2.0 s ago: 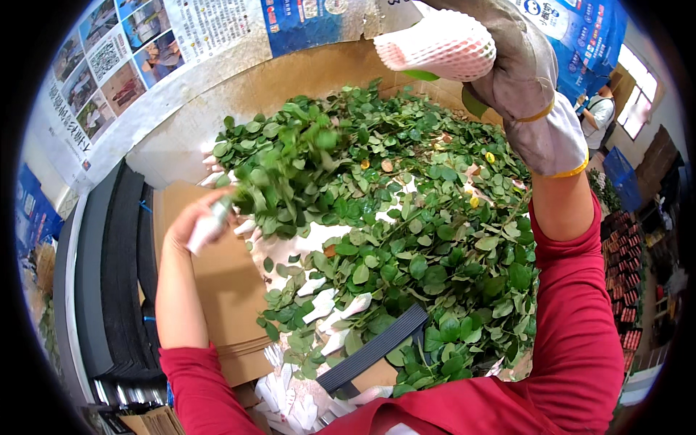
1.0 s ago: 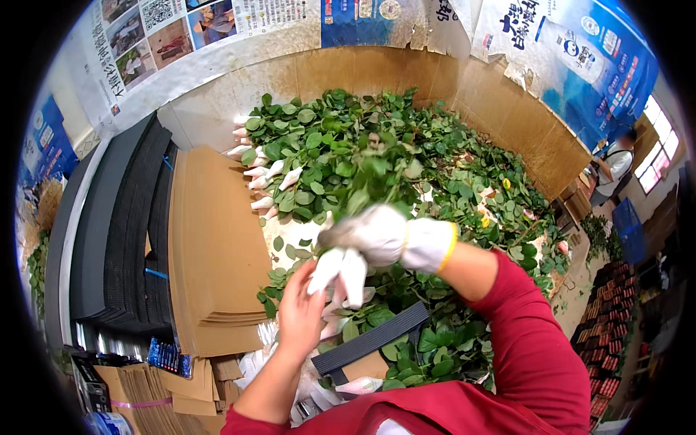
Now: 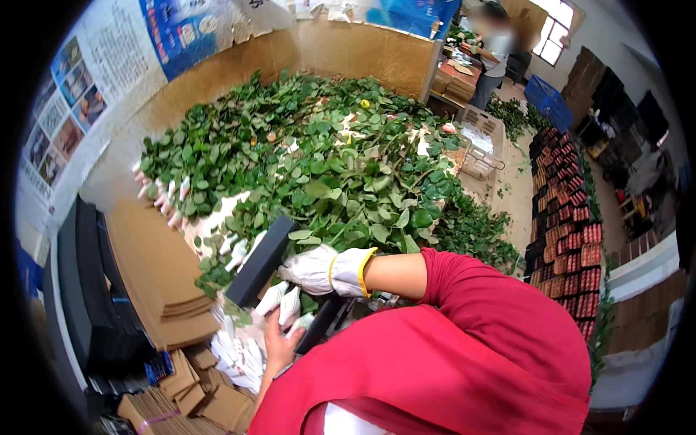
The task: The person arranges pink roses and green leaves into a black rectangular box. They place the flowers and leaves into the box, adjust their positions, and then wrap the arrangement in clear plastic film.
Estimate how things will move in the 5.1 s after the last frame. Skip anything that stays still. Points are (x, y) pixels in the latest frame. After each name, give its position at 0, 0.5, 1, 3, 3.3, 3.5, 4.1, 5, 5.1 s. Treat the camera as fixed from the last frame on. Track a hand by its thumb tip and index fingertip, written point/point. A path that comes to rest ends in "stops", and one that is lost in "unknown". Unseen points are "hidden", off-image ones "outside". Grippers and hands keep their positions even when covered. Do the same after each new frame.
bunch of pink roses: (283, 299) (288, 310) (294, 269) (262, 309) (276, 278) (280, 282) (285, 226) (266, 307) (266, 303)
left hand: (300, 329)/(280, 309) (296, 324)/(283, 304) (306, 315)/(294, 297) (280, 323)/(264, 303) (281, 317)/(260, 294) (278, 322)/(258, 300) (291, 323)/(273, 305) (290, 325)/(263, 300) (290, 324)/(264, 300)
right hand: (299, 281)/(294, 274) (311, 286)/(305, 283) (315, 263)/(307, 253) (273, 289)/(270, 281) (283, 261)/(285, 258) (300, 245)/(302, 243) (306, 201)/(315, 197) (282, 293)/(277, 286) (285, 288)/(282, 281)

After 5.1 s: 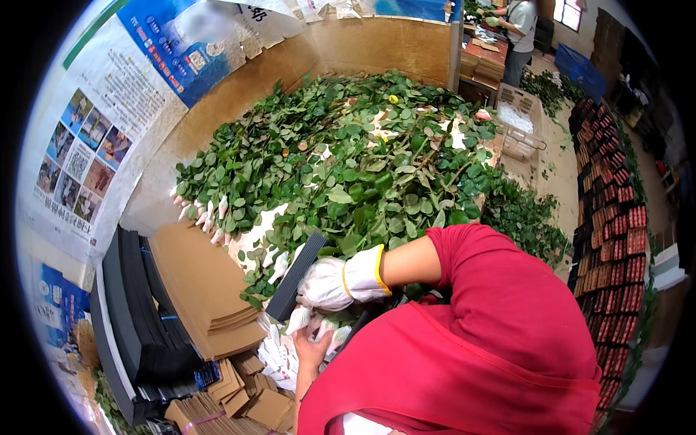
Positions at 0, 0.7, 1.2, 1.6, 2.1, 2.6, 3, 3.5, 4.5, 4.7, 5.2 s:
bunch of pink roses: (304, 320) (317, 318) (316, 324) (316, 324) (316, 324) (316, 324) (316, 324) (316, 324) (322, 319) (325, 320) (330, 320)
single pink rose: hidden (326, 318) (326, 318) (326, 318) (326, 318) (326, 318) (333, 323) (260, 273) (279, 267) stops
left hand: (331, 335)/(305, 314) (309, 323)/(310, 327) (291, 353)/(289, 352) (326, 361)/(324, 358) (289, 351)/(287, 346) (293, 362)/(291, 355) (308, 381)/(283, 358) (355, 346)/(331, 325) (355, 341)/(333, 323) (349, 334)/(336, 320) (344, 330)/(326, 315)
right hand: (320, 307)/(317, 300) (350, 310)/(316, 312) (358, 307)/(323, 311) (356, 309)/(318, 308) (353, 304)/(321, 311) (352, 305)/(322, 315) (350, 306)/(322, 318) (307, 275)/(286, 272) (340, 308)/(339, 303) (347, 308)/(343, 304) (333, 301)/(329, 296)

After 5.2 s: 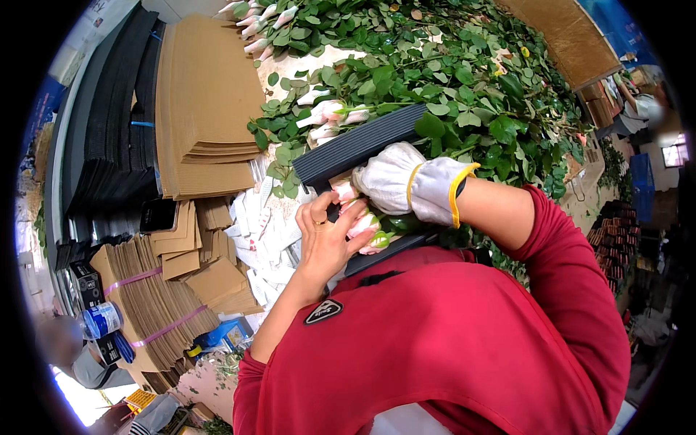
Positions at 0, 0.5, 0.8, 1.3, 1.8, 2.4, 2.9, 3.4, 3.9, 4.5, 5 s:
bunch of pink roses: (356, 211) (364, 218) (366, 227) (362, 217) (359, 214) (361, 213) (362, 209) (361, 208) (354, 203) (393, 232) (362, 199)
single pink rose: (332, 112) (333, 110) (341, 181) (343, 182) (345, 179) (341, 183) stops
small brown cardboard piece: hidden hidden hidden hidden hidden (214, 287) (214, 287) (214, 287) (214, 287) (186, 228) (396, 182)
left hand: (365, 231)/(358, 203) (366, 220)/(361, 194) (367, 220)/(356, 195) (365, 218)/(354, 194) (364, 214)/(353, 185) (376, 237)/(361, 208) (376, 231)/(359, 204) (376, 228)/(360, 200) (380, 231)/(365, 202) (382, 224)/(354, 190) (373, 221)/(359, 195)
right hand: (377, 192)/(373, 182) (362, 110)/(368, 103) (379, 155)/(385, 149) (366, 178)/(375, 173) (390, 190)/(393, 180) (396, 215)/(397, 205) (392, 218)/(395, 208) (390, 204)/(395, 195) (374, 247)/(376, 235) (187, 273)/(181, 268) (415, 212)/(412, 199)

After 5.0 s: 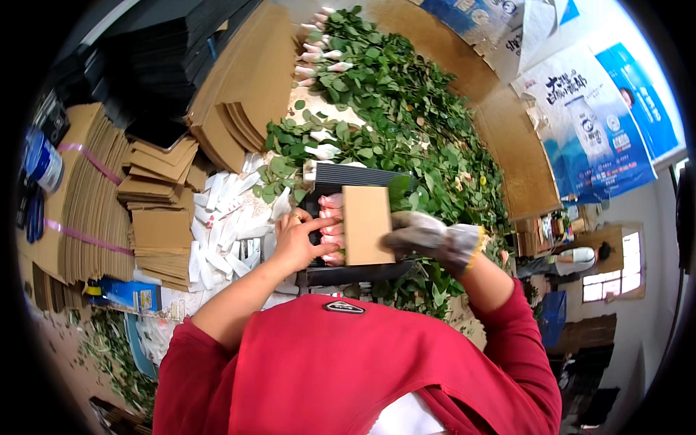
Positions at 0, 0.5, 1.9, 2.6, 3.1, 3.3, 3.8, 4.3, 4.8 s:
small brown cardboard piece: (367, 225) (341, 235) hidden hidden hidden hidden hidden hidden hidden
grey stapler: (248, 269) (248, 269) (248, 269) (248, 269) (248, 269) (248, 269) (248, 269) (232, 282) (292, 244)
left hand: (333, 249)/(331, 225) (322, 244)/(322, 222) (305, 236)/(327, 215) (335, 254)/(346, 216) (303, 219)/(308, 210) (229, 260)/(234, 247) (232, 314)/(213, 287) (240, 279)/(229, 275) (285, 267)/(286, 233)
right hand: (382, 245)/(377, 239) (363, 251)/(358, 249) (335, 270)/(337, 248) (369, 223)/(376, 212) (320, 239)/(322, 195) (332, 227)/(334, 207) (335, 217)/(338, 202) (335, 217)/(336, 203) (335, 221)/(332, 201)

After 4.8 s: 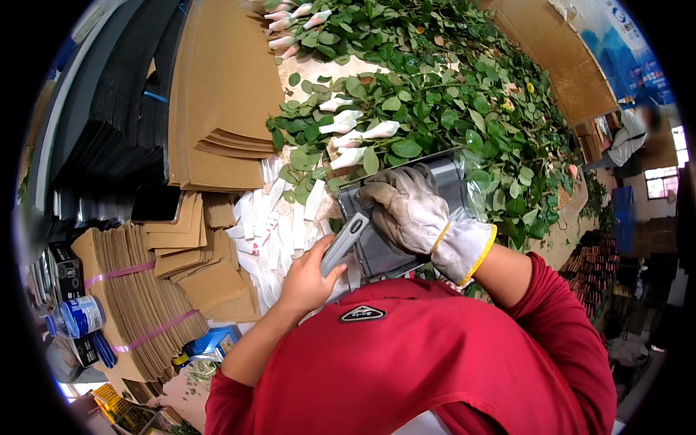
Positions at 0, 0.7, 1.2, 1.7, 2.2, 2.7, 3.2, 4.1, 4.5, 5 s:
black corrugated wrap with clear film: (405, 217) (395, 214) (395, 215) (395, 218) (397, 219) (408, 210) (399, 200) (403, 206) (403, 202) (403, 208)
grey stapler: (344, 244) (351, 284) (347, 287) (321, 265) (316, 211) (387, 212) (455, 190) (556, 165) (493, 185) (472, 184)
left hand: (344, 271)/(332, 233) (339, 297)/(336, 269) (336, 296)/(341, 270) (300, 261)/(315, 238) (298, 221)/(305, 202) (390, 196)/(391, 178) (410, 197)/(390, 166) (421, 218)/(426, 176) (423, 209)/(434, 182) (424, 209)/(430, 182)
right hand: (381, 210)/(368, 191) (386, 193)/(369, 186) (387, 196)/(369, 187) (389, 195)/(370, 187) (388, 206)/(367, 193) (433, 165)/(418, 136) (471, 215)/(458, 169) (542, 184)/(515, 152) (490, 194)/(484, 180) (478, 194)/(472, 180)

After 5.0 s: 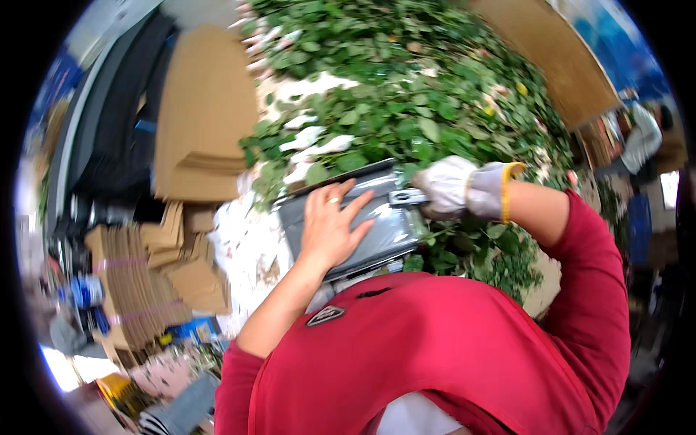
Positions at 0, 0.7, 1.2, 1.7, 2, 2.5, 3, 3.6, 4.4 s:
grey stapler: (415, 197) (362, 303) (287, 274) (265, 339) (265, 339) hidden hidden hidden hidden
heap of white net sleeves: (248, 256) (252, 270) (234, 266) (233, 366) stops
left hand: (368, 221)/(372, 195) (304, 303)/(293, 285) (266, 260)/(250, 246) (262, 361)/(254, 354) (227, 326)/(228, 318) (219, 326)/(223, 313) (374, 135)/(371, 136) (370, 127)/(364, 127) (229, 334)/(223, 322)
right hand: (432, 207)/(428, 191) (379, 311)/(370, 294) (295, 265)/(300, 256) (234, 314)/(235, 305) (195, 332)/(204, 323) (296, 321)/(305, 313) (409, 244)/(405, 245) (404, 274)/(404, 269) (194, 336)/(200, 327)

